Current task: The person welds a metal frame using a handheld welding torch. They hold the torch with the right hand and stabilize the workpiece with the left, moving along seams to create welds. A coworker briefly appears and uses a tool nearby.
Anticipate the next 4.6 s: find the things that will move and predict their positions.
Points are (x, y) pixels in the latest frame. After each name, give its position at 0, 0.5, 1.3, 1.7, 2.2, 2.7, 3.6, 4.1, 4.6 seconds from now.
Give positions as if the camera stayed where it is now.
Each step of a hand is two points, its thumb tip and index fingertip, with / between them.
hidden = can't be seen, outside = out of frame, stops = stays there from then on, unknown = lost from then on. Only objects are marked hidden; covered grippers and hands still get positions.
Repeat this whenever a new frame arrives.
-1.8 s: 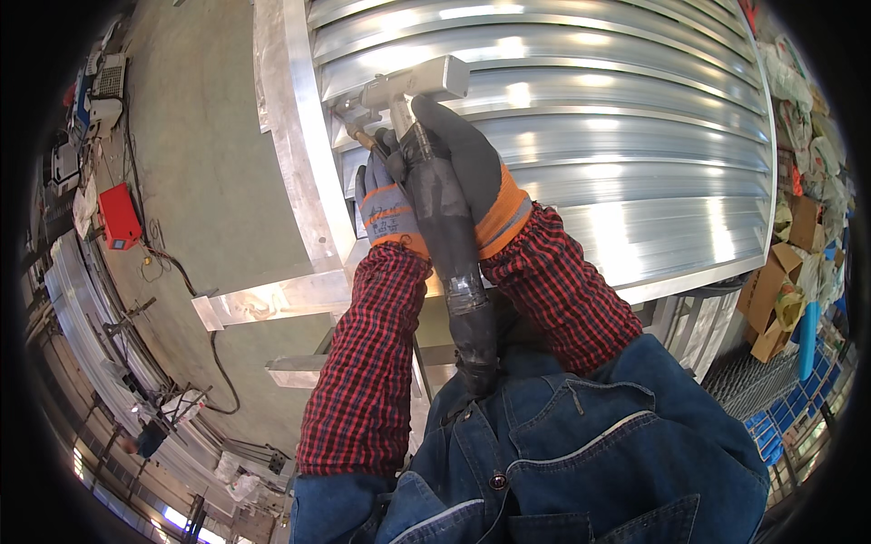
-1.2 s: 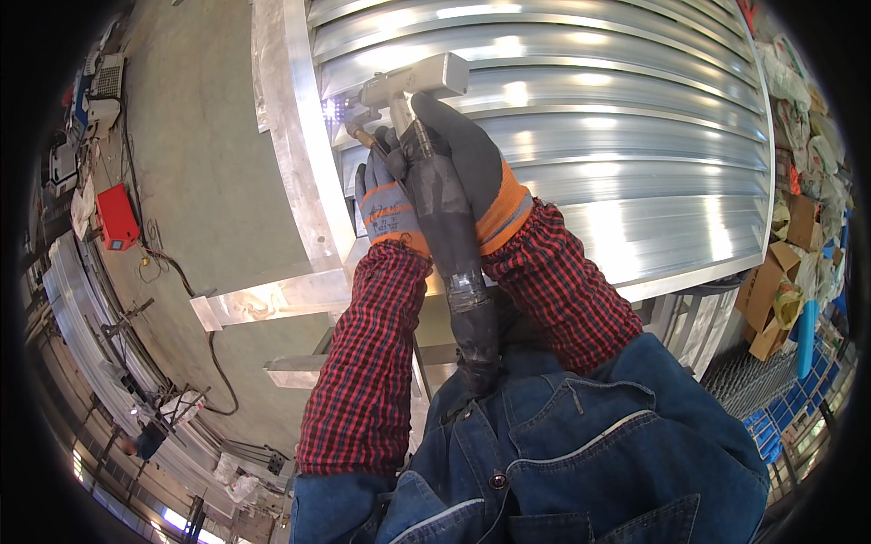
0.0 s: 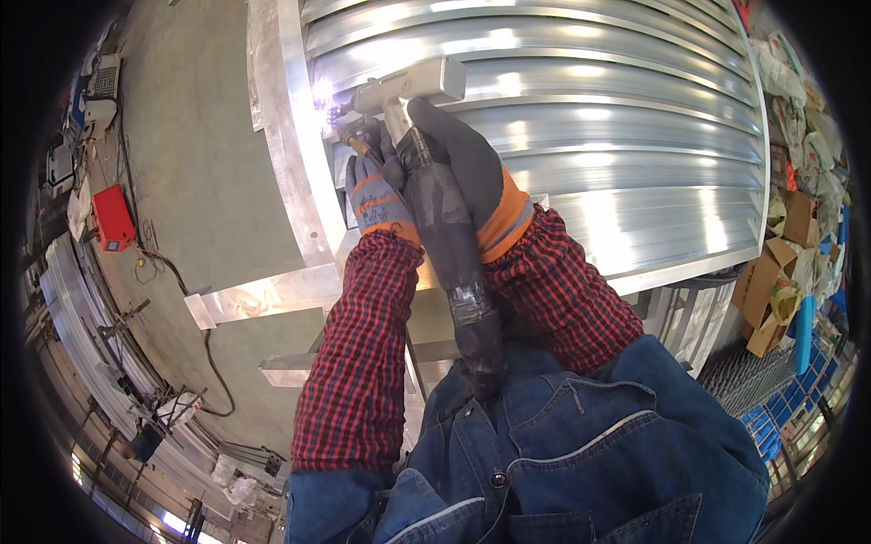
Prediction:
silver welding torch with black-wrapped handle: (431, 188) (435, 196) (438, 206) (449, 206) (436, 251) (438, 251) (439, 241) (437, 247) (440, 253)
left hand: (399, 160)/(383, 135) (393, 153)/(383, 164) (389, 158)/(379, 157) (403, 182)/(393, 156) (459, 409)/(498, 363) (458, 391)/(497, 379) (462, 379)/(500, 350) (461, 388)/(501, 360) (467, 394)/(506, 363)
right hand: (420, 104)/(385, 129) (423, 116)/(390, 138) (424, 125)/(394, 151) (445, 121)/(412, 148) (438, 167)/(409, 201) (436, 172)/(409, 193) (429, 161)/(417, 182) (434, 158)/(401, 176) (434, 165)/(394, 180)

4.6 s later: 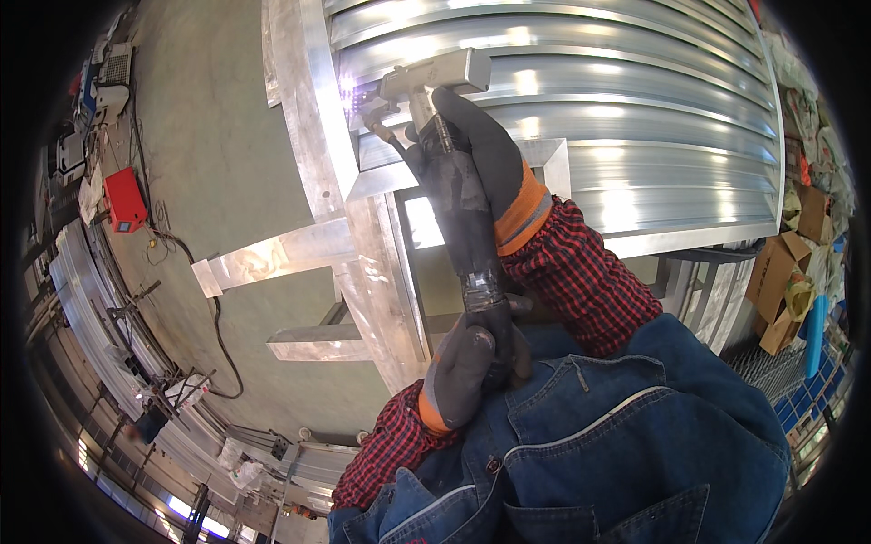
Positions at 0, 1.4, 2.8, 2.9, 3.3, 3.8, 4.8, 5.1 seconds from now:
silver welding torch with black-wrapped handle: (453, 175) (463, 205) (445, 167) (445, 167) (445, 169) (449, 177) (454, 198) (453, 204)
left hand: (481, 326)/(523, 307) (495, 358)/(533, 343) (462, 308)/(509, 292) (463, 308)/(510, 291) (464, 311)/(509, 294) (472, 324)/(515, 305) (477, 347)/(520, 321) (478, 353)/(520, 324)
right hand: (447, 93)/(407, 113) (451, 125)/(425, 144) (437, 86)/(411, 107) (436, 86)/(410, 107) (437, 88)/(412, 110) (437, 121)/(405, 112) (441, 111)/(417, 135) (443, 116)/(418, 138)

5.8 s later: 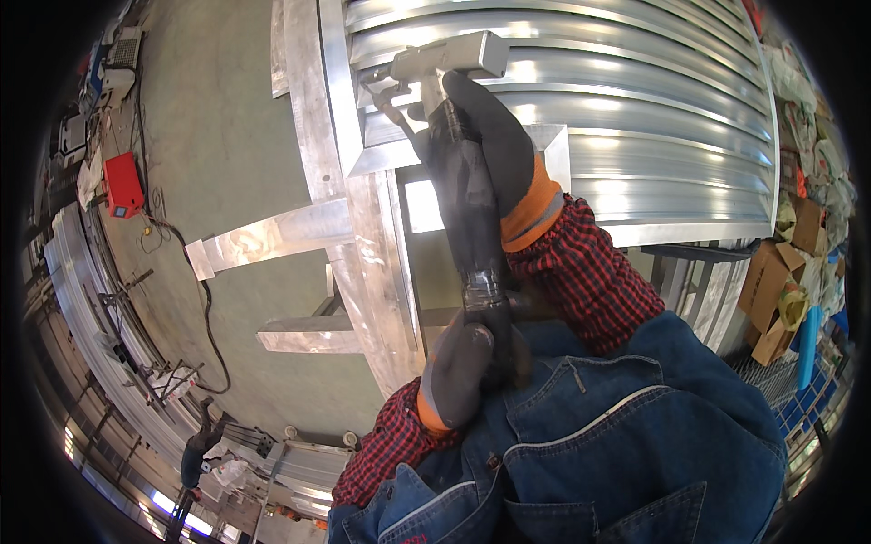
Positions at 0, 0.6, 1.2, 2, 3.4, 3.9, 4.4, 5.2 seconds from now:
silver welding torch with black-wrapped handle: (460, 165) (445, 142) (443, 137) (446, 146) (449, 211) (450, 208) (451, 214) (458, 234)
left hand: (476, 321)/(517, 305) (454, 280)/(499, 273) (451, 271)/(499, 263) (455, 284)/(502, 274) (457, 345)/(494, 331) (456, 342)/(493, 326) (462, 347)/(497, 329) (471, 364)/(507, 350)
right hand: (457, 85)/(428, 106) (443, 65)/(416, 88) (437, 64)/(411, 85) (440, 72)/(410, 93) (444, 138)/(436, 150) (449, 124)/(419, 146) (444, 136)/(432, 156) (453, 147)/(422, 167)

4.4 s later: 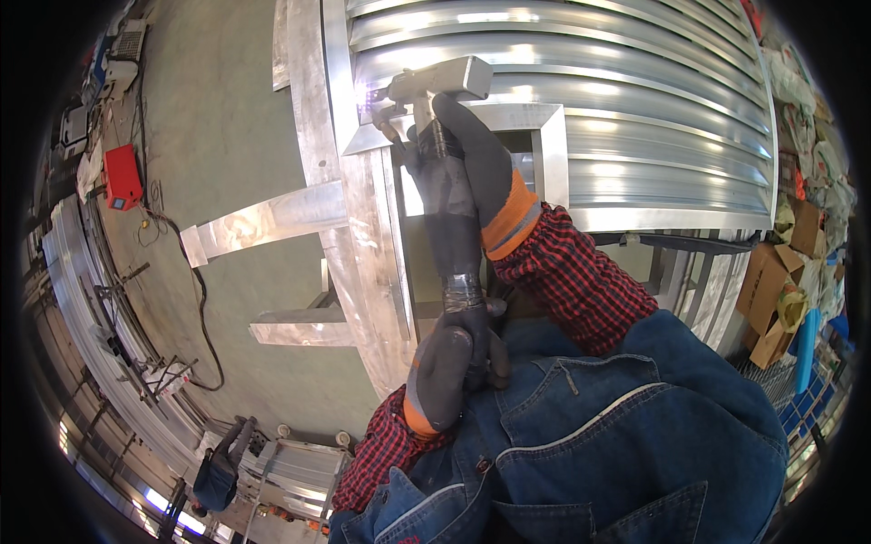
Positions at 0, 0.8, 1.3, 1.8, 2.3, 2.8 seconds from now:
silver welding torch with black-wrapped handle: (445, 182) (452, 202) (458, 202) (480, 190) (474, 177) (480, 177)
left hand: (455, 321)/(493, 308) (464, 340)/(503, 330) (462, 338)/(499, 320) (450, 230)/(428, 190) (430, 171)/(421, 134) (425, 141)/(396, 113)
right hand: (439, 107)/(427, 127) (448, 117)/(417, 138) (453, 119)/(428, 137) (480, 107)/(448, 119) (480, 92)/(448, 100) (484, 87)/(447, 96)

